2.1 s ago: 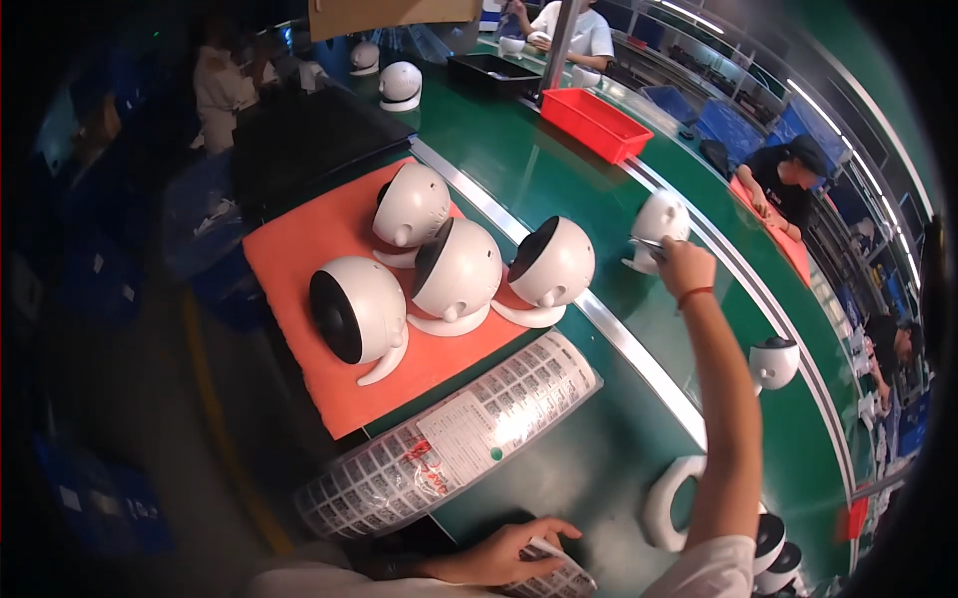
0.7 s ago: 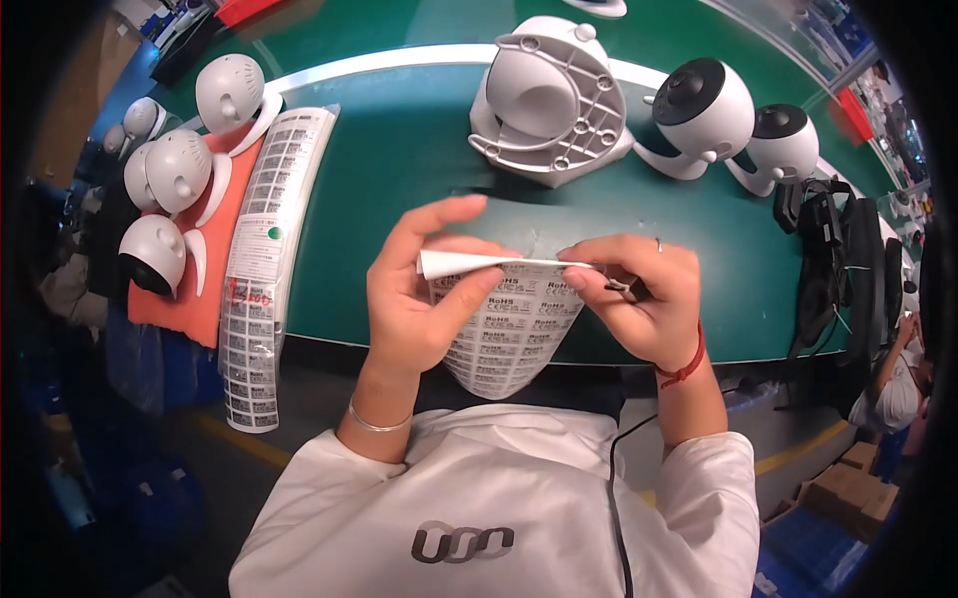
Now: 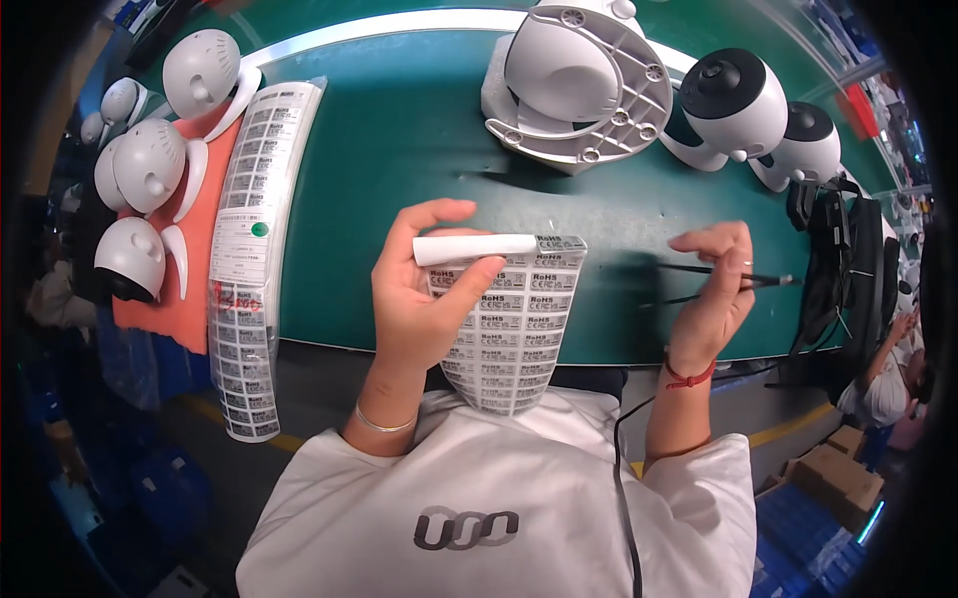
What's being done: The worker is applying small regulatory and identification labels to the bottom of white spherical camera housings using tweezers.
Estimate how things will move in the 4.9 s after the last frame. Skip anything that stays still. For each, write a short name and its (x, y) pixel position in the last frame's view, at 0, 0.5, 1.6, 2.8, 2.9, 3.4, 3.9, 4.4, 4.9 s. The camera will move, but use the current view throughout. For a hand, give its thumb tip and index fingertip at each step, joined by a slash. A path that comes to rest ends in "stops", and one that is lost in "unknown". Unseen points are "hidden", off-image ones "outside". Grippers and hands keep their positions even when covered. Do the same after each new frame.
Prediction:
sheet of RoHS labels: (509, 317) (501, 307) (487, 309) (492, 315) (494, 313) (493, 316) (495, 316) (491, 314) (486, 310)
black tweezers: (724, 274) (685, 297) (606, 250) (649, 234) (737, 216) outside outside hidden hidden
white spherical camera housing: (578, 78) (578, 78) (578, 78) (578, 78) (578, 78) (577, 18) outside outside outside
left hand: (496, 262)/(465, 207) (488, 254)/(449, 188) (478, 294)/(450, 210) (488, 287)/(462, 212) (489, 285)/(464, 211) (491, 282)/(464, 211) (488, 281)/(462, 215) (482, 276)/(457, 217) (476, 263)/(451, 204)
right hand: (719, 235)/(677, 245) (635, 306)/(650, 255) (597, 236)/(590, 200) (628, 220)/(623, 190) (731, 189)/(710, 170) outside outside outside (646, 439)/(619, 424)

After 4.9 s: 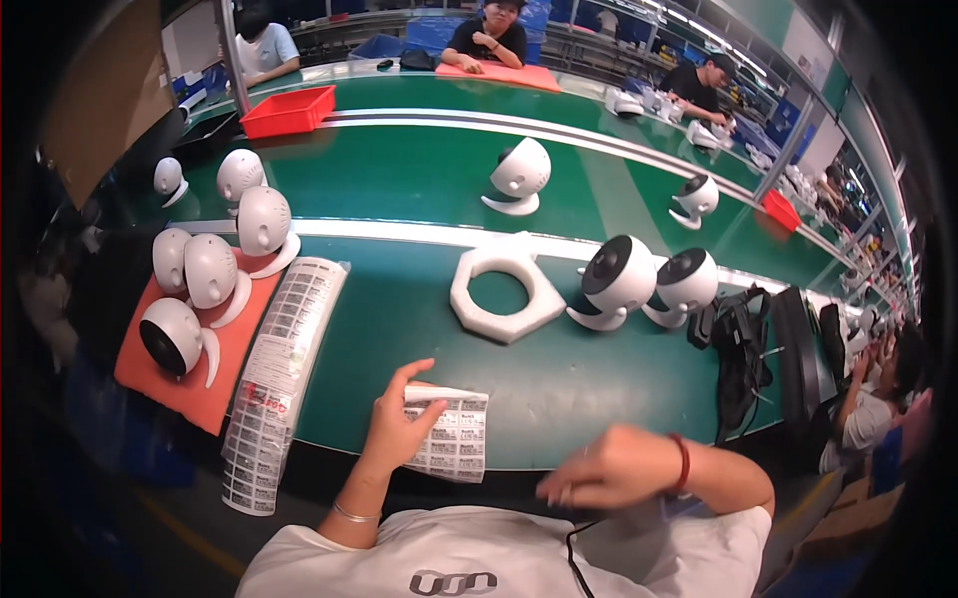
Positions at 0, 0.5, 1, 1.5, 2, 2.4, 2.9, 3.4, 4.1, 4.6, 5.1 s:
sheet of RoHS labels: (451, 435) (448, 434) (450, 429) (465, 420) (487, 425) (489, 422) (480, 422) (484, 425) (471, 432) stops
black tweezers: hidden hidden (582, 263) (571, 325) (558, 389) (572, 375) (631, 358) (576, 379) (588, 369) (535, 368) (534, 362)
white spherical camera housing: (615, 280) (617, 271) (544, 253) (508, 270) stops
left hand: (444, 403)/(429, 364) (438, 402)/(424, 363) (438, 399)/(414, 354) (449, 378)/(441, 361) (478, 386)/(456, 384) (478, 383)/(476, 374) (470, 366)/(473, 352) (488, 373)/(477, 330) (471, 387)/(452, 317) (458, 412)/(442, 362) (458, 416)/(444, 366)
right hand: (566, 495)/(545, 488) (604, 328)/(606, 315) (574, 279)/(588, 264) (520, 343)/(524, 318) (516, 393)/(518, 379) (533, 385)/(538, 385) (628, 328)/(600, 339) (547, 388)/(551, 364) (569, 366)/(566, 354) (542, 357)/(530, 345) (534, 352)/(526, 344)

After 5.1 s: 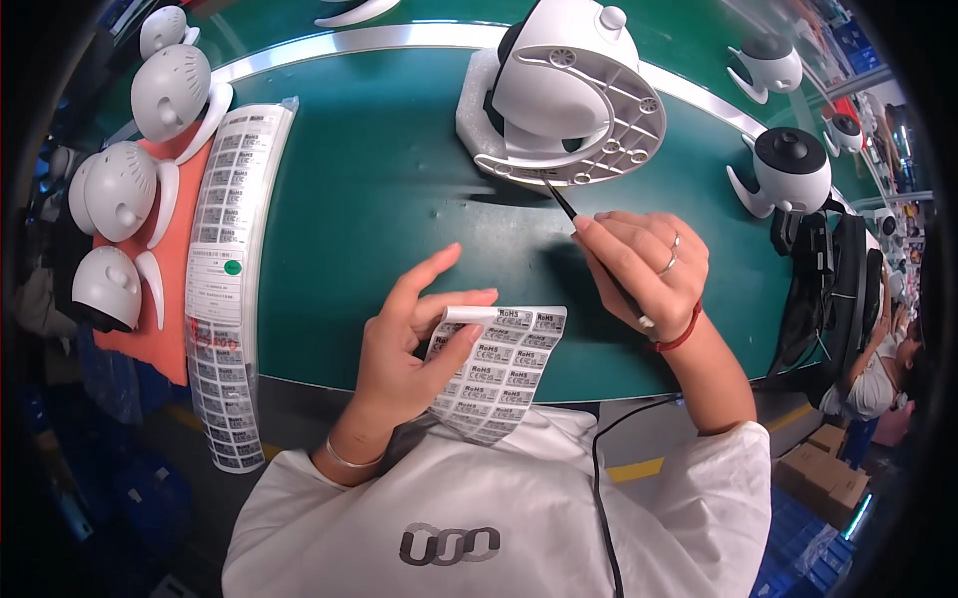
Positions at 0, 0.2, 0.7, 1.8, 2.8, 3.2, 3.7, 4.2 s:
black tweezers: (599, 254) (617, 220) (571, 256) (655, 68) outside outside (616, 111) outside
white spherical camera housing: (572, 93) (572, 93) (572, 93) (609, 56) outside stops
white spherical camera housing: (356, 9) (356, 9) (356, 9) (356, 9) outside outside (529, 107) (541, 115)
left hand: (474, 328)/(451, 248) (473, 327)/(451, 247) (474, 324)/(456, 252) (514, 260)/(516, 187) (464, 326)/(460, 297) (470, 315)/(460, 276) (469, 318)/(463, 279) (478, 336)/(473, 295)
right hand: (599, 233)/(590, 224) (602, 230)/(605, 202) (564, 251)/(568, 237) (640, 78)/(666, 73) (570, 44)/(539, 18) outside (583, 145)/(590, 108) (419, 1)/outside

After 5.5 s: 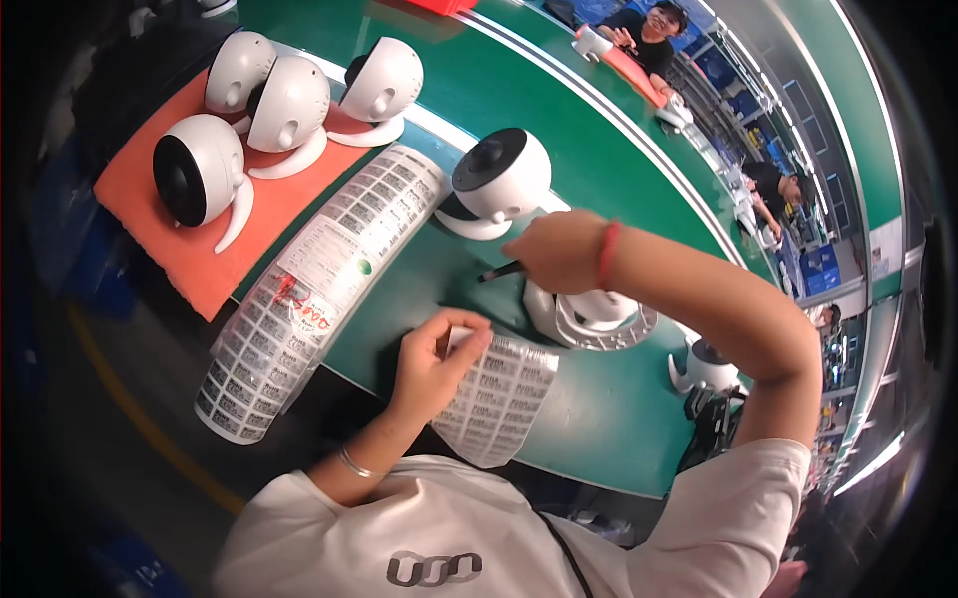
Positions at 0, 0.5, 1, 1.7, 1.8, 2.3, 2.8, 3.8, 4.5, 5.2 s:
sheet of RoHS labels: (495, 396) (541, 414) (528, 418) (533, 423) (535, 423) (503, 432) (506, 431) (511, 427) (493, 413) (496, 411)
black tweezers: (503, 271) (611, 411) (633, 413) (611, 434) (615, 434) (593, 409) (576, 395) (586, 388) (578, 382) (571, 382)
left hand: (486, 335)/(484, 324) (559, 397)/(556, 348) (536, 377)/(538, 368) (534, 392)/(549, 348) (537, 391)/(555, 346) (505, 399)/(515, 347) (507, 404)/(517, 363) (512, 395)/(529, 333) (513, 363)/(536, 296) (520, 364)/(546, 298)
right hand: (543, 271)/(527, 260) (577, 406)/(591, 383) (628, 392)/(616, 400) (584, 429)/(602, 414) (590, 427)/(604, 414) (585, 400)/(591, 386) (571, 387)/(577, 369) (572, 374)/(588, 362) (567, 359)/(571, 349) (574, 384)/(581, 364)

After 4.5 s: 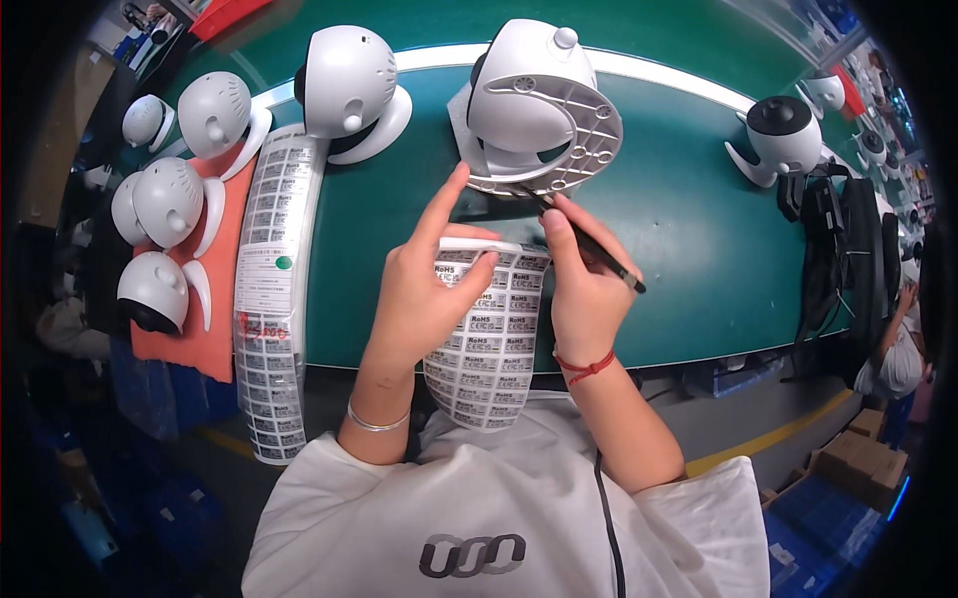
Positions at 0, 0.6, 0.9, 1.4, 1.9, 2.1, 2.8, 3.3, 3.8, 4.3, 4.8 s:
sheet of RoHS labels: (488, 333) (484, 331) (487, 337) (486, 343) (490, 305) (483, 302) (486, 300) (484, 390) (485, 402) (496, 400) (485, 385)
black tweezers: (587, 242) (572, 247) (548, 218) (533, 220) (541, 205) (546, 200) (574, 217) (633, 366) (628, 356) (628, 366) (718, 240)
left hand: (489, 258)/(461, 168) (495, 257)/(469, 164) (499, 256)/(472, 160) (504, 243)/(479, 154) (507, 151)/(490, 156) (510, 152)/(490, 154) (529, 161)/(501, 165) (532, 268)/(547, 270) (553, 301)/(556, 308) (564, 300)/(576, 320) (541, 291)/(540, 304)
right hand: (550, 219)/(556, 201) (584, 246)/(569, 219) (560, 213)/(560, 203) (570, 203)/(571, 201) (570, 193)/(568, 189) (567, 183)/(567, 178) (574, 168)/(565, 152) (631, 242)/(615, 241) (630, 262)/(605, 257) (652, 277)/(619, 268) (694, 224)/(677, 238)

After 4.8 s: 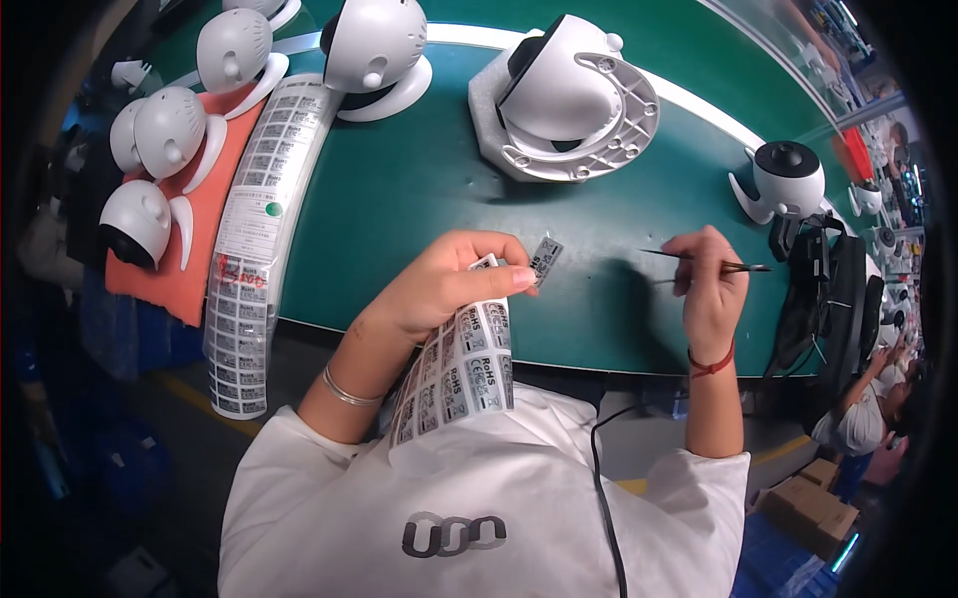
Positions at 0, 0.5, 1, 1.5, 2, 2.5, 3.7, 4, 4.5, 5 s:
sheet of RoHS labels: (460, 363) (448, 365) (457, 362) (425, 365) (426, 362) (426, 361) (463, 337) (465, 338) (474, 336) (468, 331)
black tweezers: (709, 262) (665, 368) (630, 355) (602, 275) (608, 250) (633, 212) (653, 44) (601, 8) (565, 22) (602, 32)
white spherical camera housing: (575, 97) (575, 97) (575, 97) (575, 97) (575, 97) (575, 97) (550, 29) outside outside outside
white spherical camera housing: (266, 7) (266, 7) (266, 7) (266, 7) (266, 7) (266, 7) (266, 7) (266, 7) (266, 7) outside
left hand: (531, 278)/(528, 291) (531, 278)/(527, 295) (538, 291)/(541, 303) (491, 286)/(515, 289) (491, 283)/(512, 291) (486, 281)/(512, 283) (481, 257)/(494, 227) (481, 262)/(494, 243) (482, 265)/(494, 243) (481, 257)/(494, 234)
right hand: (689, 242)/(669, 253) (619, 347)/(633, 328) (596, 342)/(604, 328) (574, 239)/(583, 219) (574, 216)/(580, 204) (588, 201)/(593, 180) (626, 67)/(636, 44) (623, 16)/(628, 14) (562, 26)/(558, 14) (515, 6)/outside

